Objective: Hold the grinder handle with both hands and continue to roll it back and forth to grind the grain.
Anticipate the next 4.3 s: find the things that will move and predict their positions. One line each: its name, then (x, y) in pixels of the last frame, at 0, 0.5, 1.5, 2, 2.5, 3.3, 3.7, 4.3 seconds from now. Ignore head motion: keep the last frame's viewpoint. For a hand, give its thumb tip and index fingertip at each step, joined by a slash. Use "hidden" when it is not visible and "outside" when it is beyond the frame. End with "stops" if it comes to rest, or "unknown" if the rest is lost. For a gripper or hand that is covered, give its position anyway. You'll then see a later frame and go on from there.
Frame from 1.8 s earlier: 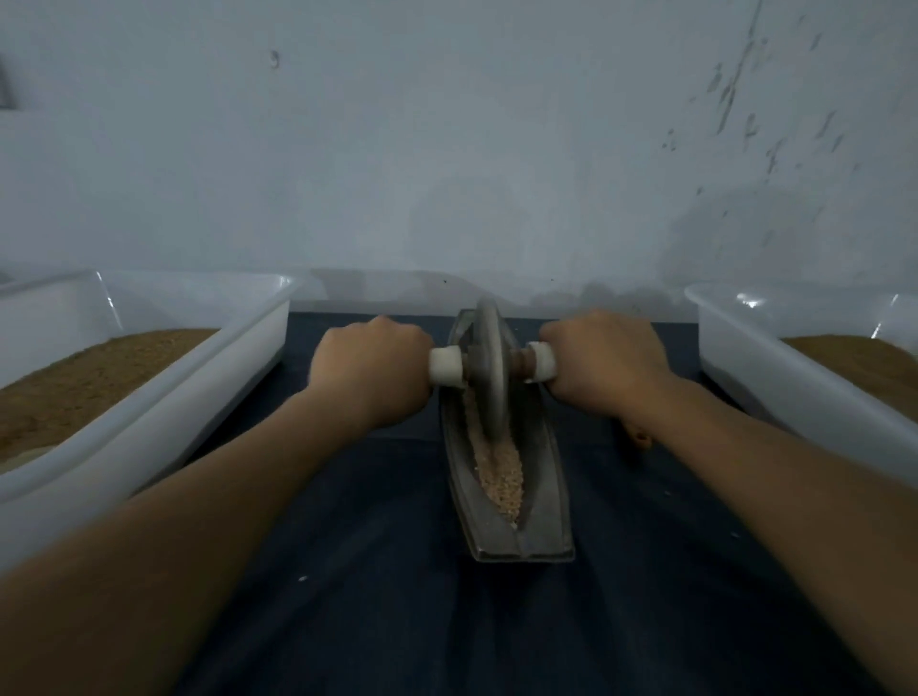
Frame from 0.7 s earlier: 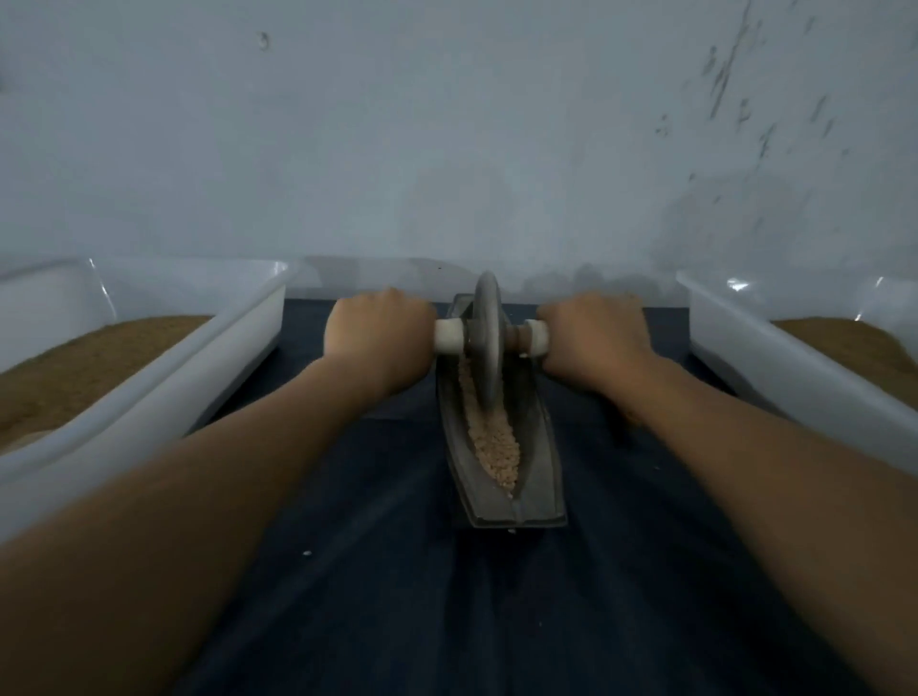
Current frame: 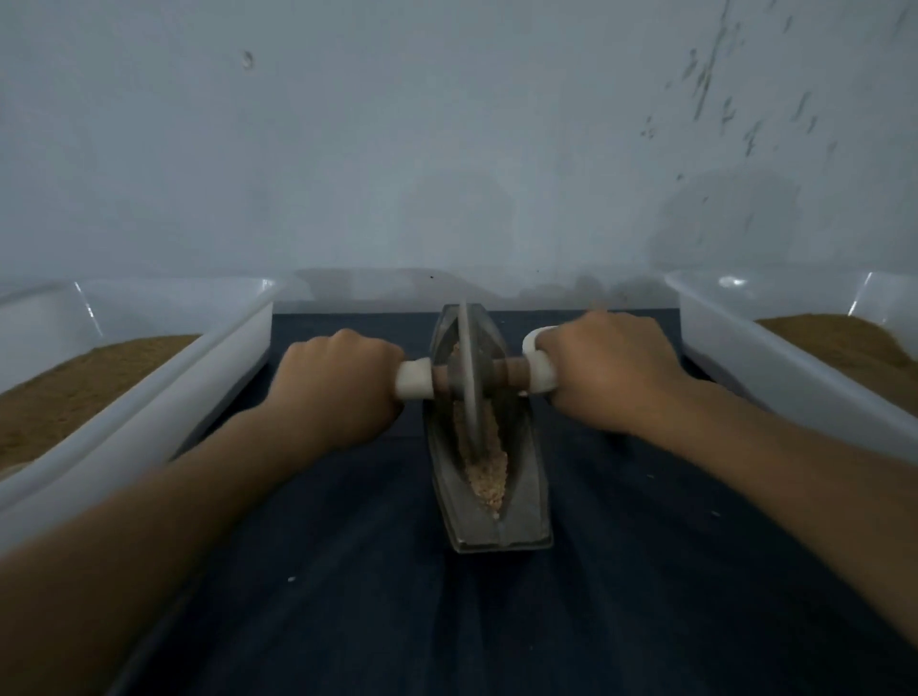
metal grinding wheel with two handles: (470, 377) (467, 361) (476, 344) (481, 347) (473, 342) (481, 384) (475, 340) (466, 359)
left hand: (394, 383)/(384, 381) (399, 379)/(387, 378) (410, 346)/(408, 345) (412, 342)/(408, 341) (404, 343)/(404, 342) (391, 399)/(387, 383) (404, 347)/(401, 340) (398, 366)/(391, 361)
right hand: (556, 377)/(558, 369) (551, 368)/(547, 361) (536, 359)/(537, 351) (531, 357)/(534, 352) (545, 351)/(539, 342) (574, 394)/(575, 376) (542, 354)/(542, 345) (553, 363)/(549, 348)

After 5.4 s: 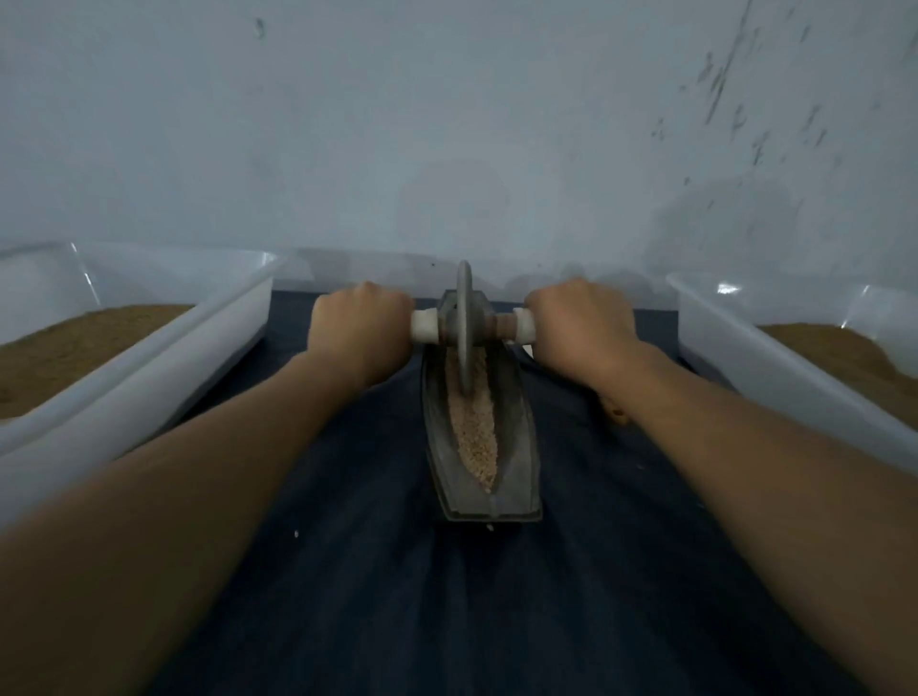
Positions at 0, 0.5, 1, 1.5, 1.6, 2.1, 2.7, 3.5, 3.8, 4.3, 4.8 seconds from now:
metal grinding wheel with two handles: (465, 326) (476, 327) (473, 335) (479, 363) (467, 322) (477, 345) (468, 328) (476, 372) (477, 321) (469, 331) (463, 336)
left hand: (401, 328)/(393, 330) (411, 324)/(402, 319) (398, 337)/(394, 342) (399, 355)/(393, 351) (408, 329)/(402, 325) (403, 338)/(400, 336) (405, 332)/(402, 324) (392, 376)/(386, 371) (415, 314)/(411, 308) (396, 331)/(395, 324) (395, 346)/(388, 346)
right hand: (535, 331)/(539, 325) (527, 348)/(540, 340) (533, 346)/(542, 340) (558, 362)/(562, 356) (541, 330)/(538, 324) (540, 356)/(548, 348) (538, 340)/(539, 330) (569, 381)/(575, 369) (531, 340)/(538, 334) (541, 338)/(543, 329) (551, 339)/(552, 332)

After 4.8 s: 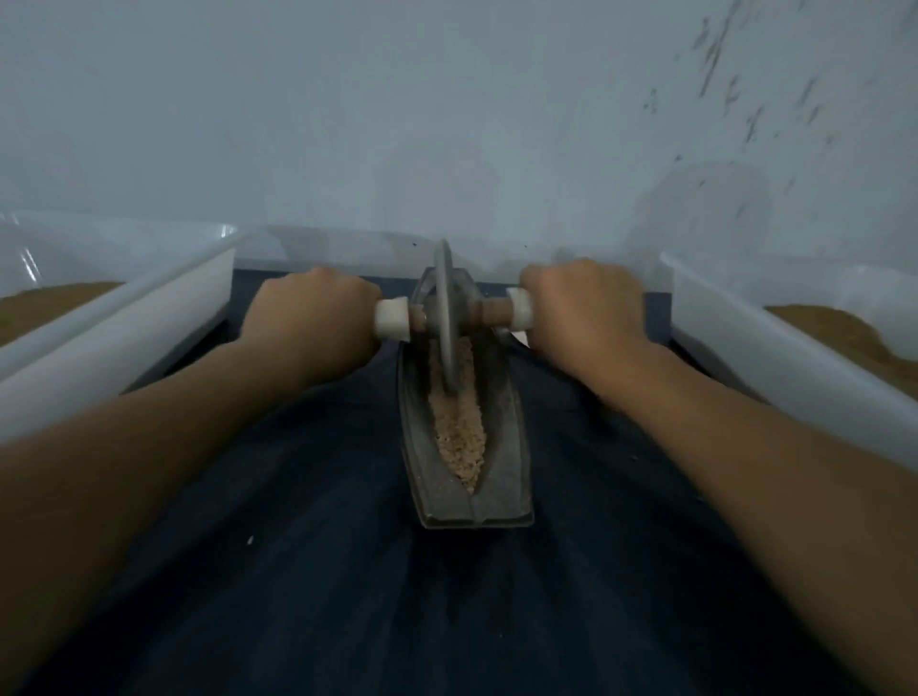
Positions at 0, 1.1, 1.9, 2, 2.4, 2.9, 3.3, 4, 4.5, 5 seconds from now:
metal grinding wheel with two handles: (446, 316) (444, 309) (454, 332) (475, 365) (458, 316) (443, 297) (447, 318) (455, 297) (450, 294) (445, 295)
left hand: (371, 327)/(363, 327) (372, 315)/(369, 312) (348, 343)/(345, 338) (328, 355)/(326, 346) (375, 310)/(369, 300) (376, 312)/(368, 307) (371, 316)/(363, 311) (377, 297)/(378, 290) stops
right hand: (541, 318)/(542, 311) (542, 315)/(537, 303) (544, 346)/(548, 333) (561, 372)/(582, 359) (532, 325)/(534, 316) (528, 307)/(523, 298) (536, 319)/(536, 310) (512, 313)/(521, 303) (521, 307)/(522, 298) (515, 304)/(520, 296)

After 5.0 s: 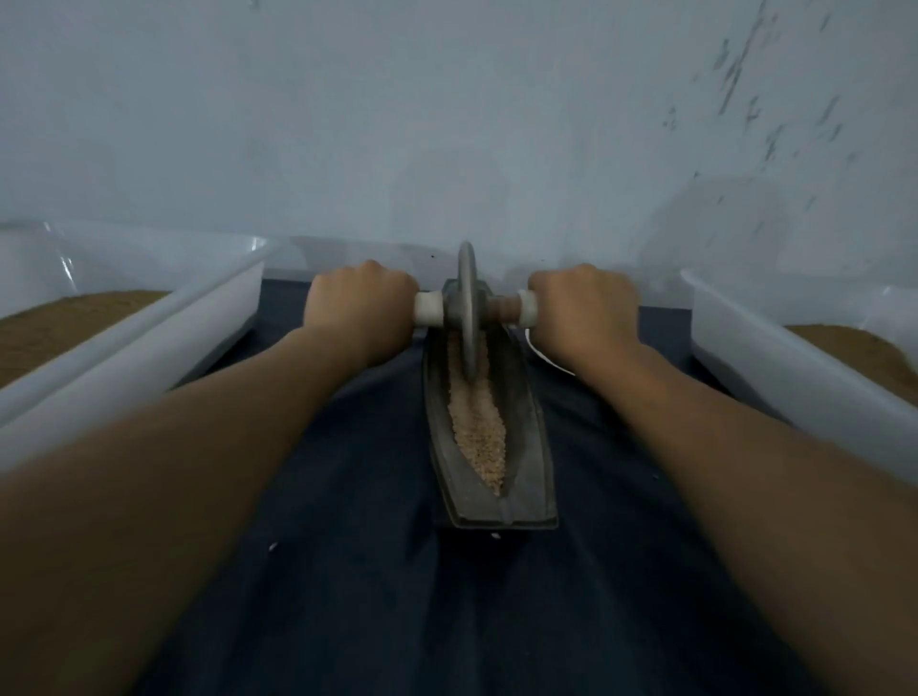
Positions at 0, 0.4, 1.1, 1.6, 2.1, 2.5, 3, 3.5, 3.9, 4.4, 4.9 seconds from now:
metal grinding wheel with two handles: (468, 309) (482, 361) (478, 317) (478, 320) (482, 352) (487, 366) (483, 362) (490, 347) (473, 309) (466, 308) (469, 317)
left hand: (404, 314)/(400, 309) (385, 360)/(377, 359) (407, 315)/(405, 312) (404, 321)/(398, 316) (387, 339)/(384, 338) (377, 363)/(373, 355) (385, 369)/(380, 365) (395, 343)/(390, 337) (403, 320)/(396, 316) (403, 315)/(392, 312) (396, 324)/(388, 325)
right hand: (536, 319)/(542, 311) (569, 372)/(581, 358) (531, 335)/(538, 327) (542, 338)/(546, 331) (555, 351)/(562, 341) (572, 373)/(587, 365) (571, 374)/(585, 367) (563, 365)/(577, 361) (544, 322)/(549, 316) (548, 313)/(544, 303) (555, 323)/(553, 316)

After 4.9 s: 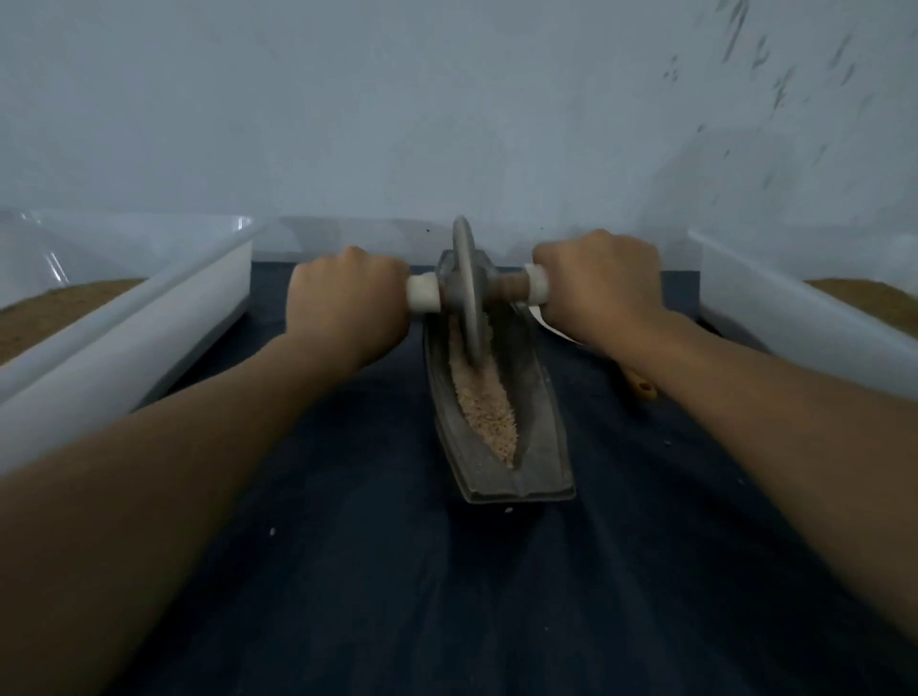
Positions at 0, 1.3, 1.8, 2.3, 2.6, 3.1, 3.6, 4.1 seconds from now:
metal grinding wheel with two handles: (468, 288) (485, 306) (488, 303) (476, 300) (484, 324) (487, 337) stops
left hand: (392, 299)/(384, 301) (408, 299)/(401, 293) (408, 301)/(398, 297) (404, 301)/(396, 304) (398, 315)/(389, 314) (382, 342)/(374, 339) (374, 339)/(374, 328) (374, 339)/(374, 329)
right hand: (557, 290)/(555, 283) (557, 326)/(564, 321) (567, 330)/(576, 321) (551, 308)/(559, 298) (572, 325)/(578, 319) (587, 353)/(605, 342) (592, 359)/(612, 344) (595, 357)/(601, 337)

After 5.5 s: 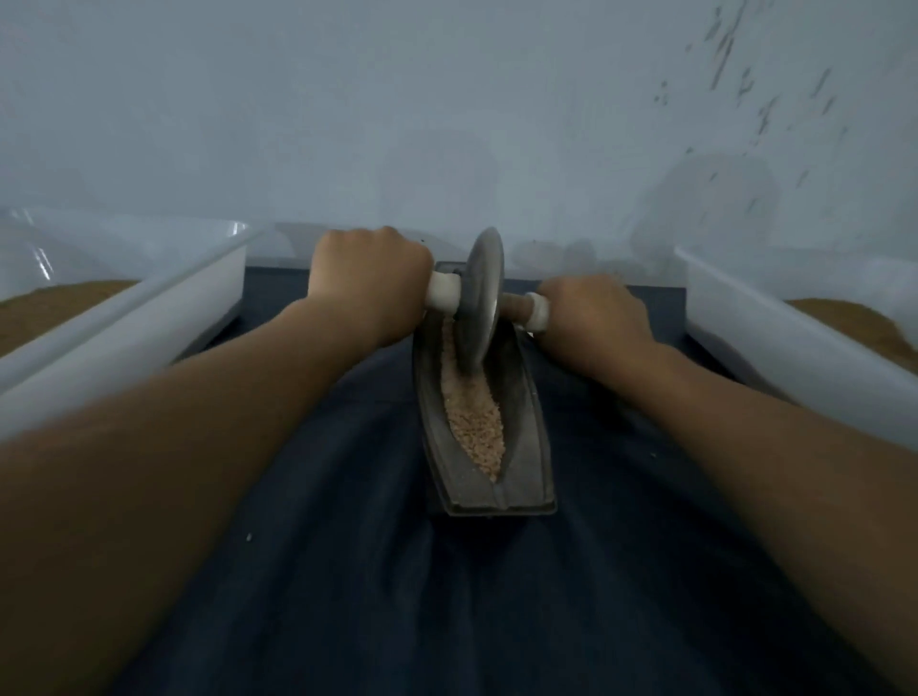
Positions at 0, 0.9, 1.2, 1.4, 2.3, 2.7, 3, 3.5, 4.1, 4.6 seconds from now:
metal grinding wheel with two handles: (482, 299) (471, 301) (470, 347) (463, 298) (478, 352) (474, 346) (476, 297) (473, 309) (462, 291) (453, 292)
left hand: (402, 283)/(399, 281) (381, 288)/(379, 289) (358, 353)/(351, 351) (383, 300)/(377, 301) (368, 345)/(355, 348) (377, 346)/(360, 343) (403, 291)/(394, 280) (390, 306)/(385, 299) (393, 298)/(389, 293) (389, 303)/(384, 300)
right hand: (519, 319)/(547, 322) (528, 327)/(534, 316) (549, 356)/(565, 352) (519, 309)/(526, 305) (547, 343)/(562, 335) (556, 351)/(568, 337) (515, 317)/(532, 311) (526, 317)/(538, 313) (518, 307)/(527, 297) (525, 299)/(529, 291)

